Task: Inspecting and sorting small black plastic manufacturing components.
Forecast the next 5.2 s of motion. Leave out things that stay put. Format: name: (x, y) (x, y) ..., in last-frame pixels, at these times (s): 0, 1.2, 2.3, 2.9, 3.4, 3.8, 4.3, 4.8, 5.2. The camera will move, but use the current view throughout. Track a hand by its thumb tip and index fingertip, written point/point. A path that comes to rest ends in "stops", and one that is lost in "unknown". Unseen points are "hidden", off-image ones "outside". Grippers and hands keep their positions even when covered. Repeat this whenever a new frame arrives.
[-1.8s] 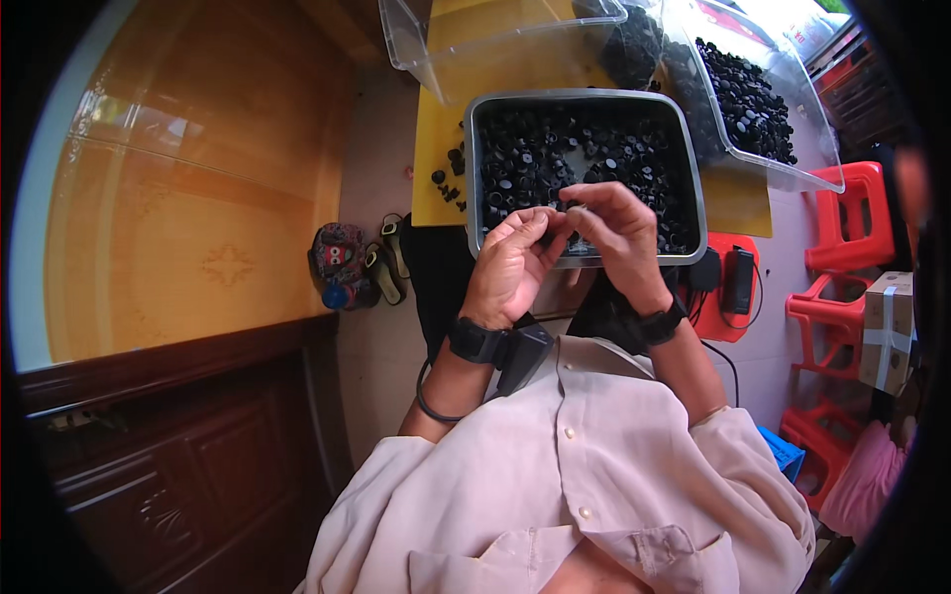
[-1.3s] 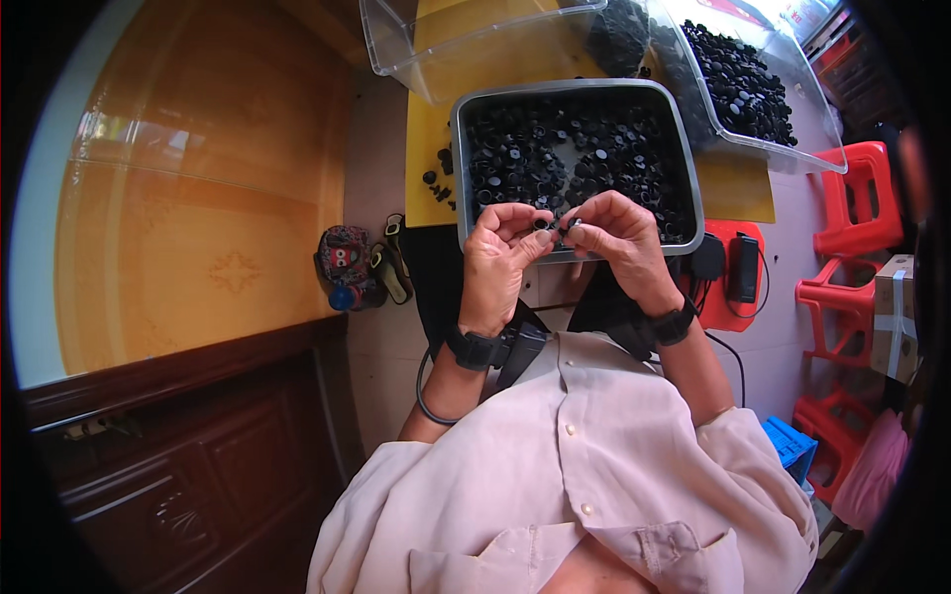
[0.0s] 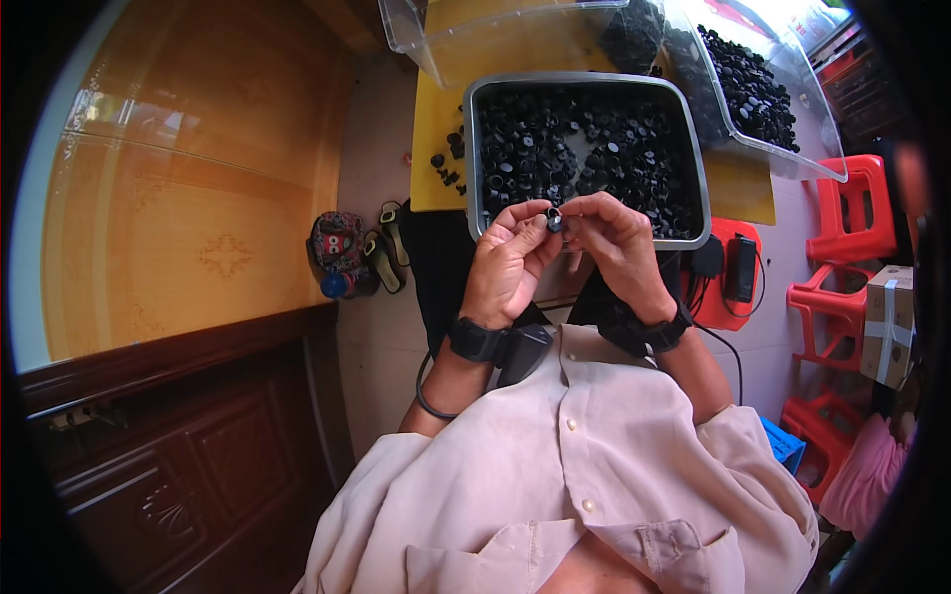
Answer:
small black plastic cap: (551, 215) (556, 215) (562, 228) (564, 229) (564, 235) (572, 238) (576, 242) (577, 251) (571, 230)
small black plastic plug: (556, 224) (565, 215) (570, 228) (571, 229) (570, 236) (576, 238) (580, 242) (579, 251) (577, 231)
left hand: (539, 219)/(543, 203) (541, 217)/(548, 203) (569, 238)/(560, 219) (573, 240)/(558, 208) (573, 247)/(558, 205) (573, 248)/(572, 210) (577, 250)/(579, 230) (578, 257)/(581, 241) (580, 242)/(580, 216)
right hand: (574, 227)/(565, 215) (581, 220)/(574, 208) (583, 227)/(579, 224) (590, 229)/(580, 221) (584, 236)/(583, 230) (584, 237)/(586, 233) (591, 239)/(594, 239) (586, 249)/(597, 243) (589, 234)/(588, 227)

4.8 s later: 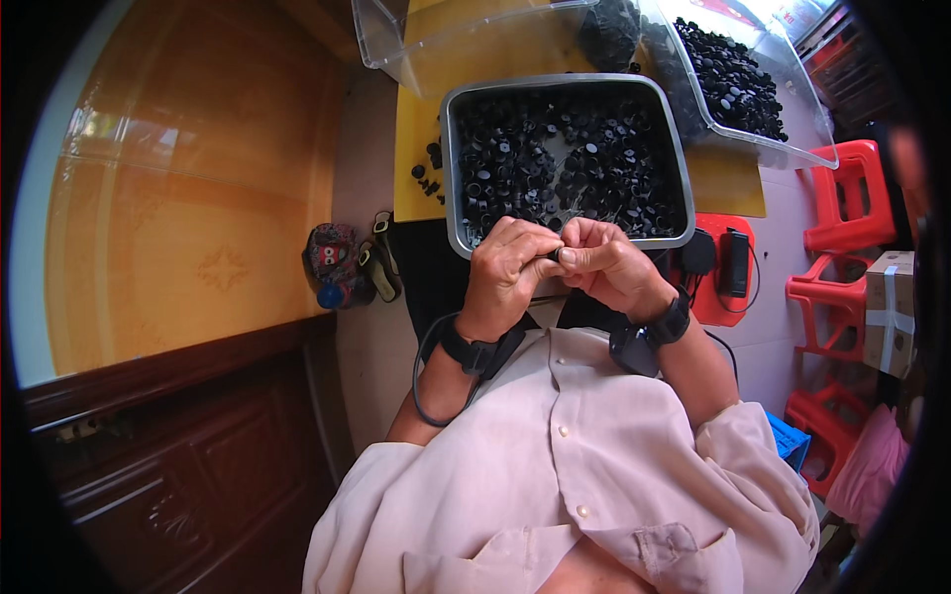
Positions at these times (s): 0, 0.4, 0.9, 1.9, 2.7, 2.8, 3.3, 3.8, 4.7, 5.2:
small black plastic cap: (554, 255) (546, 235) (530, 242) hidden hidden hidden hidden hidden hidden hidden
small black plastic plug: (557, 255) (552, 235) (533, 242) hidden hidden hidden hidden hidden hidden hidden
left hand: (557, 261)/(558, 245) (556, 247)/(555, 221) (538, 247)/(539, 231) (497, 280)/(487, 267) (472, 289)/(468, 276) (472, 290)/(468, 278) (496, 273)/(492, 260) (560, 214)/(555, 191) (526, 246)/(519, 234) (542, 249)/(531, 234)
right hand: (563, 253)/(574, 246) (564, 238)/(564, 231) (554, 241)/(546, 239) (749, 132)/(723, 123) (571, 203)/(569, 190) (572, 202)/(571, 192) (577, 175)/(574, 164) (585, 188)/(578, 180) (584, 207)/(578, 200) (574, 208)/(565, 201)

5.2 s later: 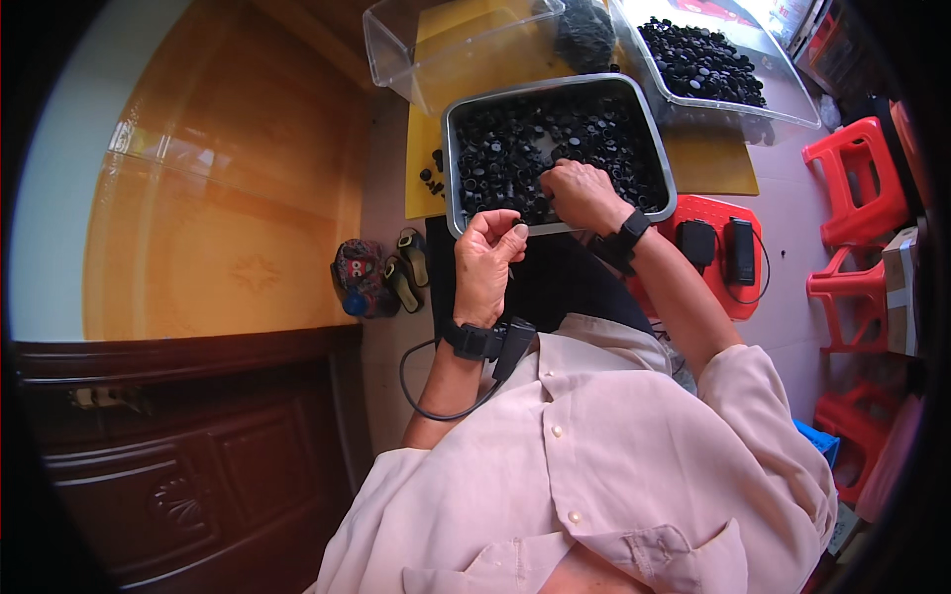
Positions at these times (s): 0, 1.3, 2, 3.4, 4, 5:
small black plastic plug: hidden (525, 213) (594, 171) (575, 194) (561, 223) (551, 221)
small black plastic cap: hidden hidden hidden (567, 194) (543, 224) (545, 222)
left hand: (526, 227)/(518, 217) (532, 218)/(524, 205) (539, 205)/(535, 186) (569, 200)/(571, 185) (531, 225)/(536, 213) (545, 229)/(543, 215)
right hand: (565, 199)/(557, 194) (534, 200)/(532, 200) (606, 167)/(599, 158) (582, 200)/(575, 187) (568, 219)/(564, 214) (560, 215)/(558, 218)

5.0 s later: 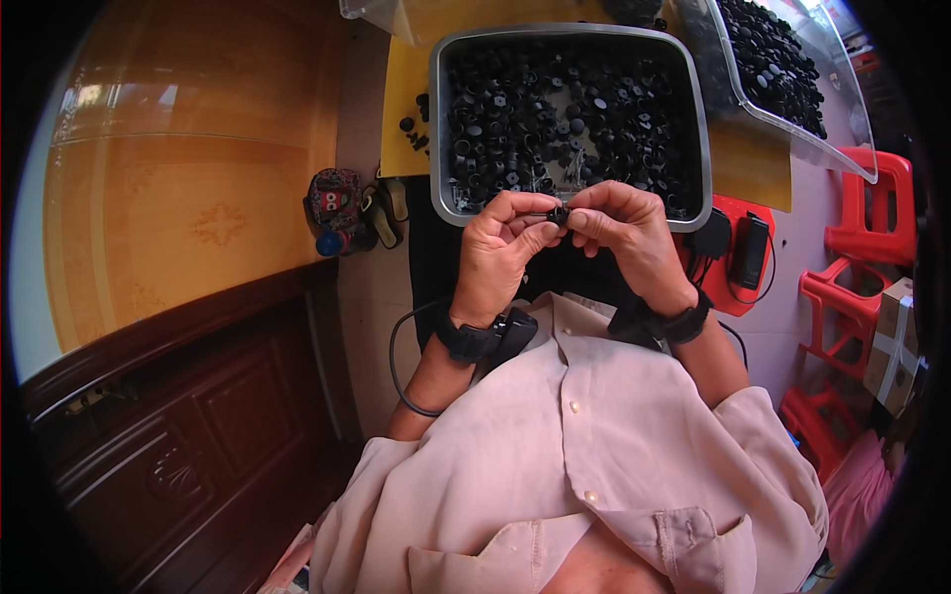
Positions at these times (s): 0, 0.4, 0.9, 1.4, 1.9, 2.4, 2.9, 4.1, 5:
small black plastic plug: (563, 215) (577, 218) (583, 220) (576, 216) (576, 220) (578, 222) (580, 226) hidden hidden
small black plastic cap: (556, 215) (570, 216) (575, 219) (570, 215) (571, 220) (572, 222) (575, 225) hidden hidden
left hand: (554, 224)/(554, 205) (568, 226)/(557, 188) (576, 233)/(560, 192) (574, 228)/(560, 190) (576, 231)/(560, 189) (577, 233)/(561, 186) (576, 236)/(562, 187) (577, 221)/(551, 166) (546, 220)/(536, 190)
right hand: (576, 212)/(572, 212) (589, 214)/(585, 209) (596, 223)/(586, 214) (598, 209)/(592, 217) (593, 212)/(590, 222) (595, 219)/(588, 215) (594, 223)/(590, 223) (623, 187)/(621, 157) (612, 164)/(604, 154)

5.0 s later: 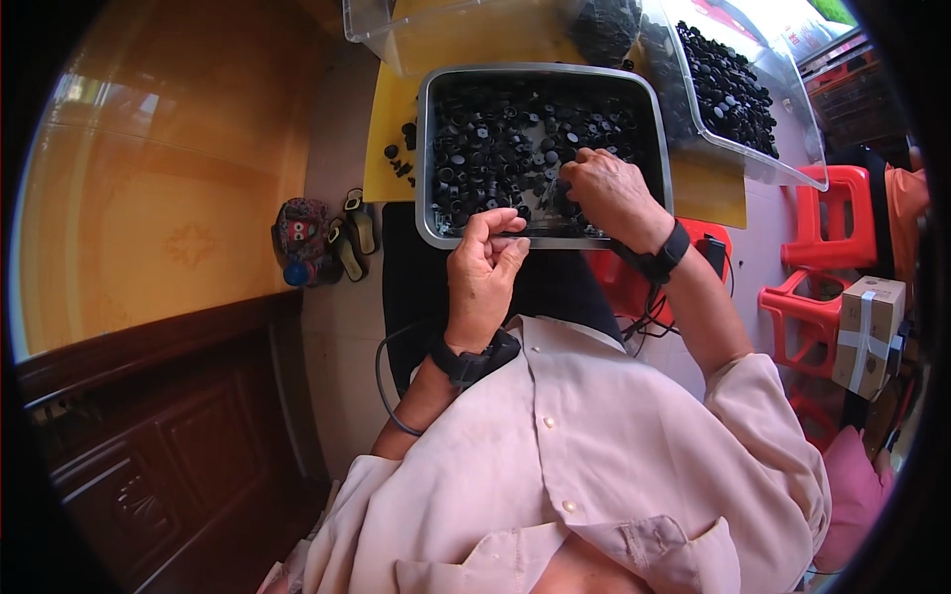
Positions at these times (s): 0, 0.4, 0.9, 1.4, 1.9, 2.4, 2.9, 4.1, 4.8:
left hand: (524, 243)/(515, 215) (526, 232)/(517, 208) (542, 197)/(541, 193) (544, 206)/(545, 197) (556, 198)/(554, 190) (552, 199)/(545, 193) (543, 211)/(542, 189) (503, 204)/(507, 192) (517, 197)/(522, 193)
right hand: (581, 193)/(574, 183) (570, 192)/(569, 183) (583, 217)/(576, 204) (586, 196)/(582, 189) (569, 206)/(565, 197) (566, 208)/(562, 193) (569, 214)/(565, 197) (563, 157)/(550, 149) (547, 204)/(540, 189)

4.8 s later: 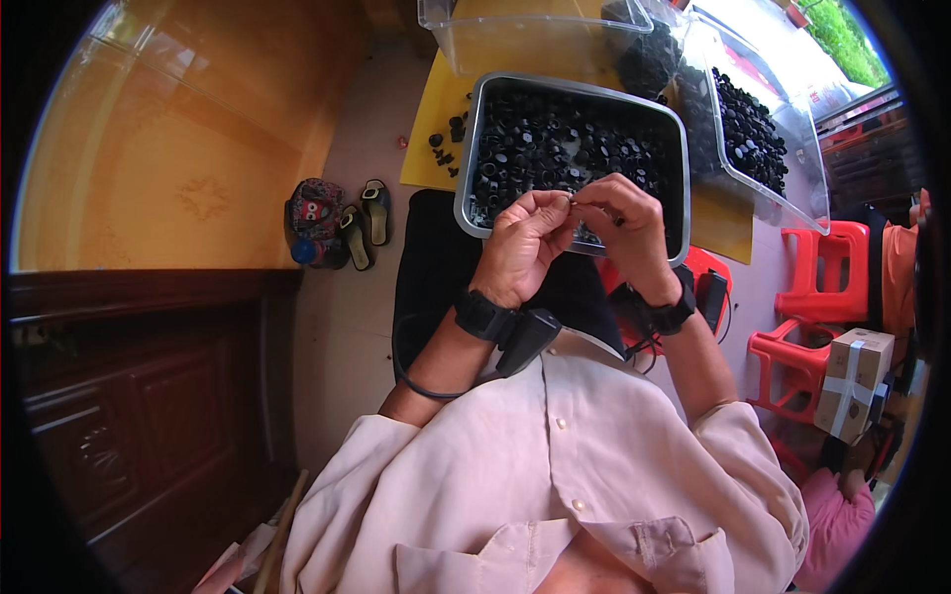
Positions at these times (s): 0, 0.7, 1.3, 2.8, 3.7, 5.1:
small black plastic cap: hidden (576, 212) (580, 214) (582, 230) stops
small black plastic plug: hidden (609, 214) (600, 218) (589, 231) stops
left hand: (556, 198)/(560, 197) (572, 214)/(580, 199) (573, 218)/(579, 200) (582, 238)/(586, 221) (588, 244)/(594, 218) (588, 245)/(587, 224)
right hand: (582, 209)/(578, 195) (613, 225)/(611, 206) (605, 226)/(604, 212) (600, 231)/(598, 228) stops

